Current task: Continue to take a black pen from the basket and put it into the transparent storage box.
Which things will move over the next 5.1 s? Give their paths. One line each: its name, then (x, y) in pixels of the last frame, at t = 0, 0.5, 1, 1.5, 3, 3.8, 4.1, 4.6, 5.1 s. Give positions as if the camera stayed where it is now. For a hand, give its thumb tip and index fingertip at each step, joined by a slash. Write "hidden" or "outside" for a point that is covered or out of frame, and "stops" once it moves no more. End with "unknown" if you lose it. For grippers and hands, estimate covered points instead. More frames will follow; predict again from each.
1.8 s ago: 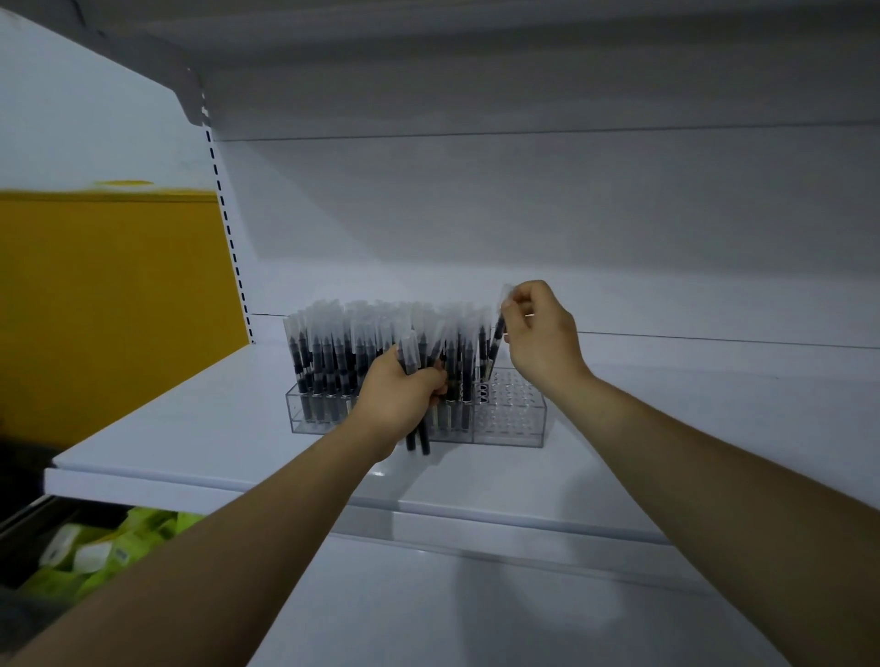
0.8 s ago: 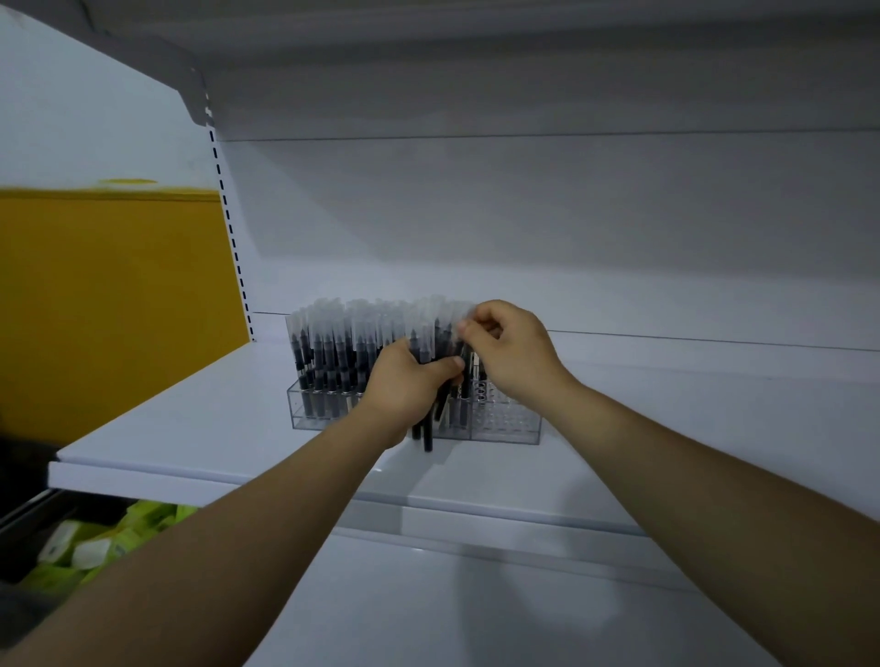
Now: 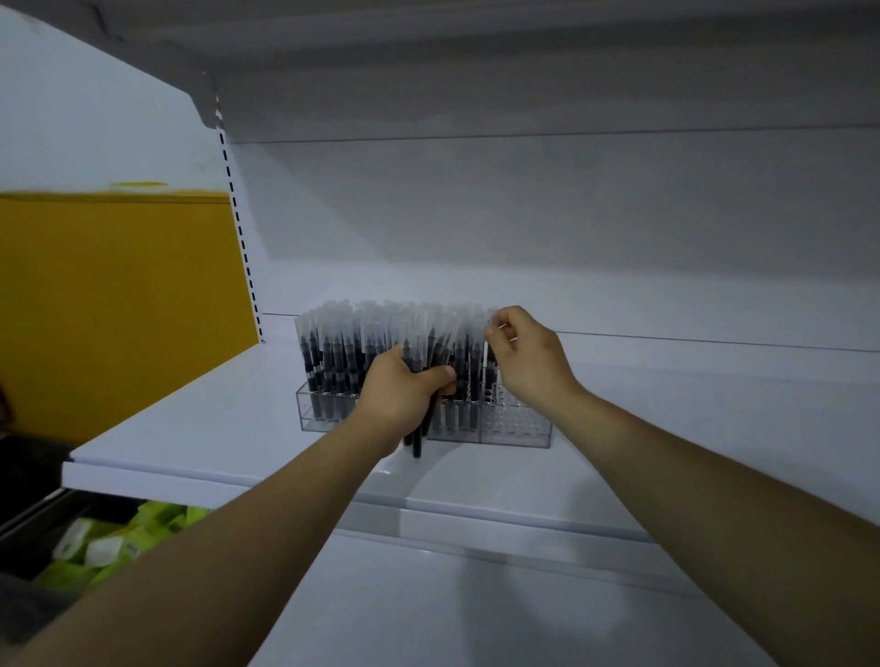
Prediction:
bunch of black pens: (419, 389) (423, 389) (421, 388) (416, 390) (419, 394) (424, 395) (427, 395) (456, 391) (441, 391)
black pen with clear cap: hidden hidden hidden hidden (508, 342) (492, 363) (492, 379) hidden hidden
black pen with clear cap: hidden hidden hidden hidden hidden hidden hidden (476, 361) (545, 308)
left hand: (447, 367)/(441, 368) (455, 362)/(440, 363) (448, 364)/(444, 361) (444, 364)/(444, 362) (455, 372)/(450, 370) (457, 375)/(453, 372) (459, 377)/(458, 376) (496, 377)/(491, 366) (463, 361)/(470, 366)
right hand: (490, 322)/(488, 327) (492, 315)/(492, 320) (520, 285)/(513, 302) (505, 304)/(497, 316) (514, 293)/(517, 296) (494, 317)/(496, 317) (482, 331)/(496, 342) (469, 334)/(483, 347) (567, 258)/(565, 268)

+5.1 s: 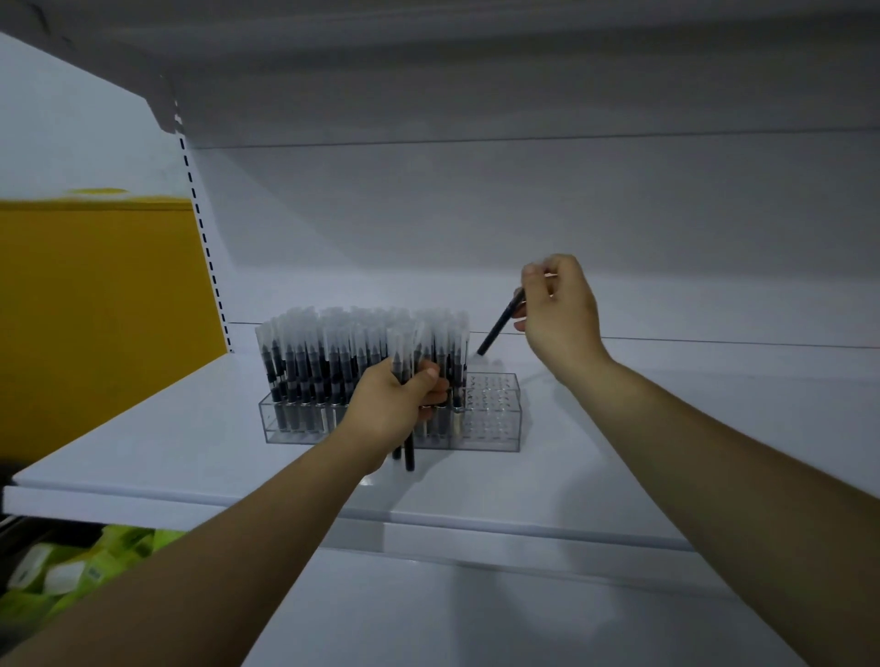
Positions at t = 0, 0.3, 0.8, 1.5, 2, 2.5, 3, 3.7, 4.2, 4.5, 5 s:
bunch of black pens: (407, 397) (411, 395) (413, 398) (425, 396) (407, 403) (410, 402) (427, 397) hidden hidden hidden hidden
black pen with clear cap: (509, 311) (493, 329) (477, 357) (475, 358) (475, 358) hidden hidden hidden hidden hidden hidden
black pen with clear cap: hidden hidden hidden (464, 340) (490, 335) (476, 357) hidden hidden hidden hidden hidden
black pen with clear cap: hidden hidden hidden hidden hidden hidden hidden (493, 330) (479, 353) (478, 357) (474, 370)
left hand: (429, 367)/(436, 371) (436, 369)/(444, 375) (438, 371)/(446, 377) (456, 373)/(464, 374) (435, 377)/(443, 375) (439, 374)/(447, 374) (462, 369)/(468, 378) (439, 389)/(443, 393) (442, 391)/(446, 394) (447, 390)/(450, 391) (450, 384)/(451, 395)
right hand: (529, 261)/(527, 271) (502, 299)/(498, 299) (476, 325)/(476, 330) (477, 301)/(475, 318) (499, 298)/(495, 300) (475, 322)/(479, 331) (437, 340)/(427, 336) (508, 282)/(497, 286) (487, 308)/(480, 313) (487, 308)/(487, 321) (447, 319)/(449, 341)

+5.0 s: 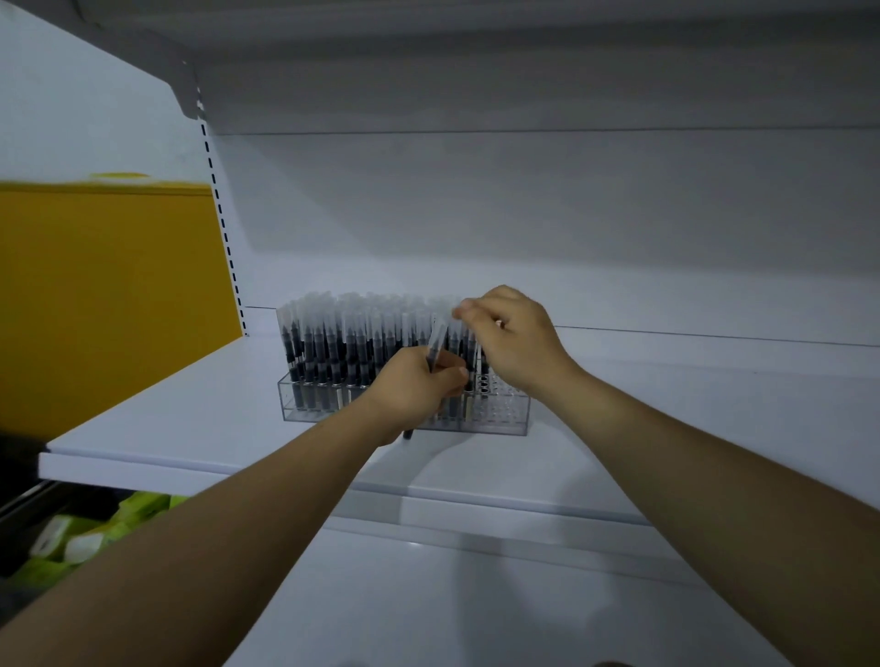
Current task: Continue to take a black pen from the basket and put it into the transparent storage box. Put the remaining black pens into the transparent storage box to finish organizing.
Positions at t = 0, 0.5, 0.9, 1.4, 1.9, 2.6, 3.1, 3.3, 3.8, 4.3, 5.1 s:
black pen with clear cap: (426, 373) (492, 326) (491, 332) (483, 353) (484, 359) hidden hidden hidden hidden hidden hidden
left hand: (462, 367)/(463, 378) (460, 429)/(438, 401) (428, 460)/(413, 430) (427, 460)/(412, 429) (427, 460)/(413, 429) (308, 453)/(277, 419) outside outside outside outside outside
right hand: (462, 304)/(462, 327) (508, 277)/(503, 288) (500, 281)/(498, 295) (490, 307)/(487, 316) (491, 321)/(495, 331) (332, 329)/(355, 297) outside/(33, 548) outside outside outside outside

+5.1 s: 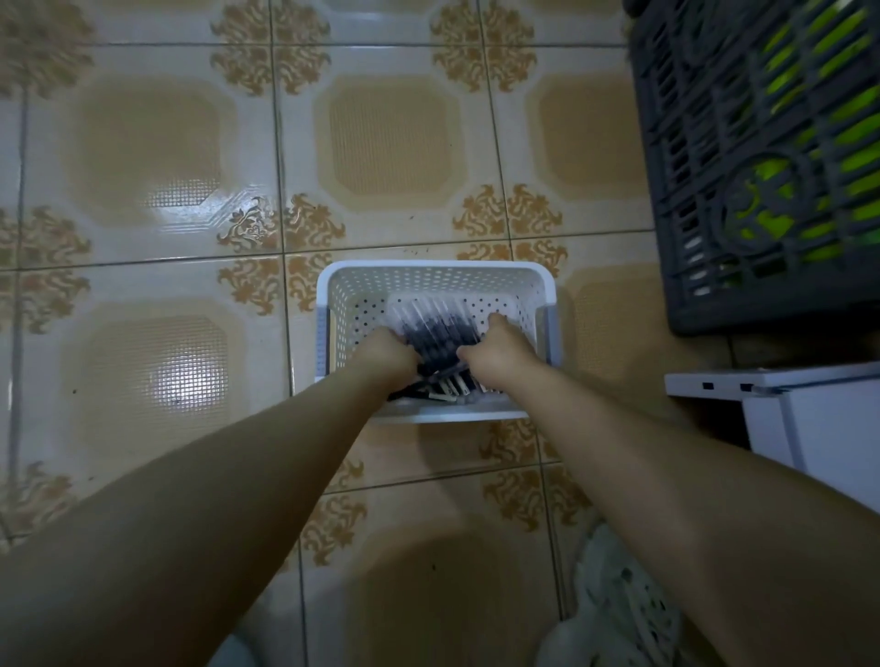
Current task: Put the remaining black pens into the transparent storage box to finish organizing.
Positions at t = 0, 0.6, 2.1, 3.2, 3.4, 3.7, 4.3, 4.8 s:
large bunch of black pens: (437, 347) (437, 347) (435, 344) (428, 347) (425, 347) (424, 346) (468, 299) hidden
left hand: (408, 356)/(411, 362) (404, 367)/(408, 370) (394, 360)/(408, 356) (445, 369)/(443, 350) (449, 364)/(447, 351) (451, 357)/(446, 344) (492, 323)/(506, 301) unknown
right hand: (461, 346)/(491, 312) (464, 325)/(476, 299) (481, 382)/(484, 392) (435, 324)/(429, 321) (427, 325)/(414, 330) (424, 326)/(415, 324) (492, 273)/(489, 256) unknown

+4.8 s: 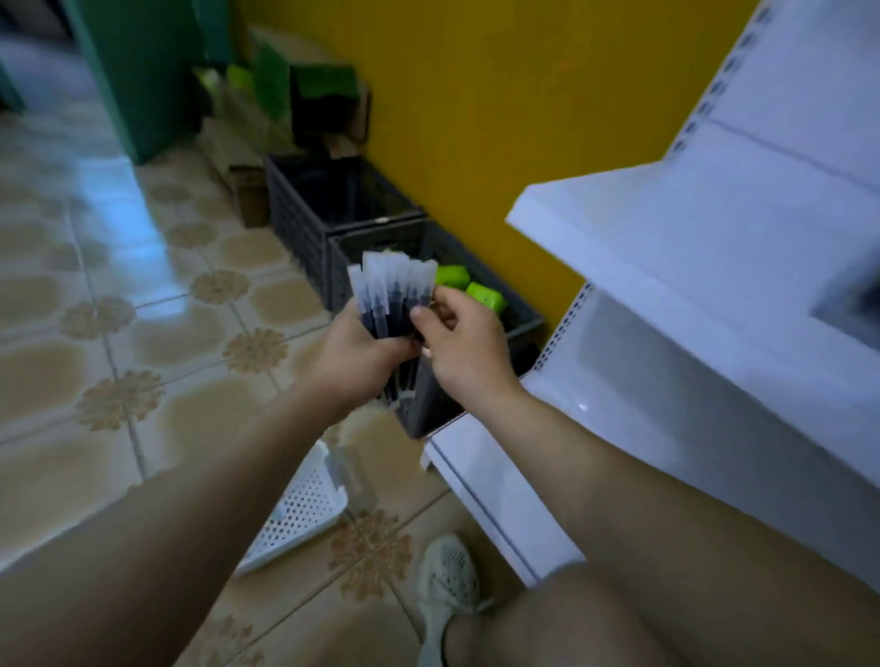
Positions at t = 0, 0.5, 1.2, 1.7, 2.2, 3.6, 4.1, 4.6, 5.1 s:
large bunch of black pens: (395, 322) outside outside outside outside outside outside outside outside
left hand: (413, 350)/(432, 313) outside outside outside outside outside outside outside outside
right hand: (415, 303)/(407, 312) outside unknown

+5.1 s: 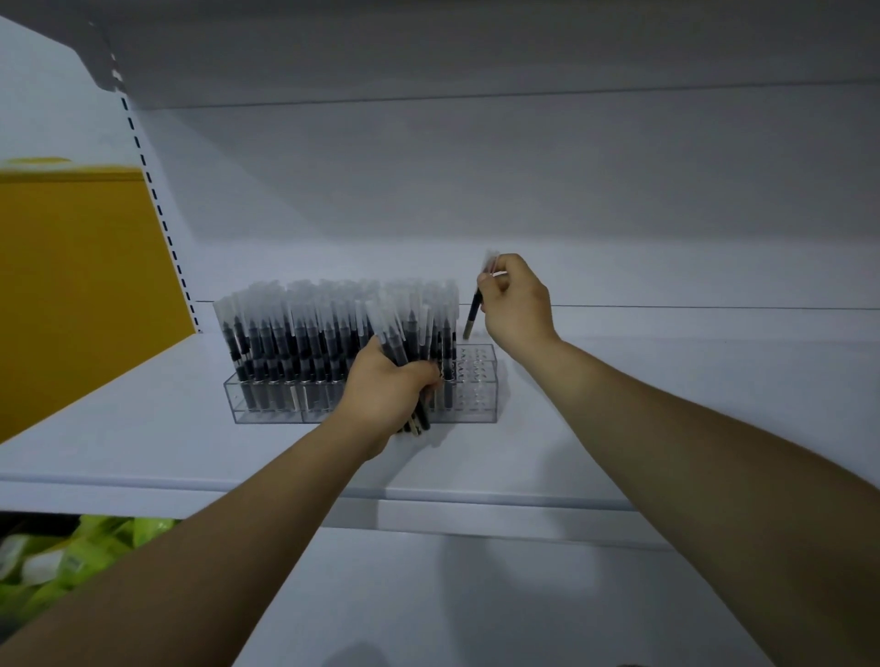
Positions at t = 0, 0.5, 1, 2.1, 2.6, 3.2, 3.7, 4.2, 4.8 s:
black pen with clear cap: (477, 298) (466, 320) (464, 329) hidden hidden hidden hidden hidden hidden
black pen with clear cap: hidden hidden hidden (467, 324) (463, 341) hidden hidden hidden hidden
black pen with clear cap: hidden hidden hidden hidden (438, 335) (479, 307) (467, 329) (462, 346) hidden
black pen with clear cap: hidden hidden hidden hidden hidden hidden hidden (435, 342) (468, 320)
left hand: (429, 369)/(421, 360) (430, 373)/(422, 364) (441, 362)/(432, 361) (431, 362)/(423, 362) (436, 355)/(434, 364) (427, 352)/(426, 374) (419, 362)/(416, 368) (440, 354)/(444, 369) (423, 358)/(404, 347)
right hand: (486, 271)/(484, 272) (468, 288)/(467, 293) (463, 275)/(464, 304) (470, 285)/(470, 284) (440, 287)/(435, 304) (489, 267)/(485, 273) (467, 293)/(468, 300) (432, 303)/(452, 333) (473, 274)/(468, 281)

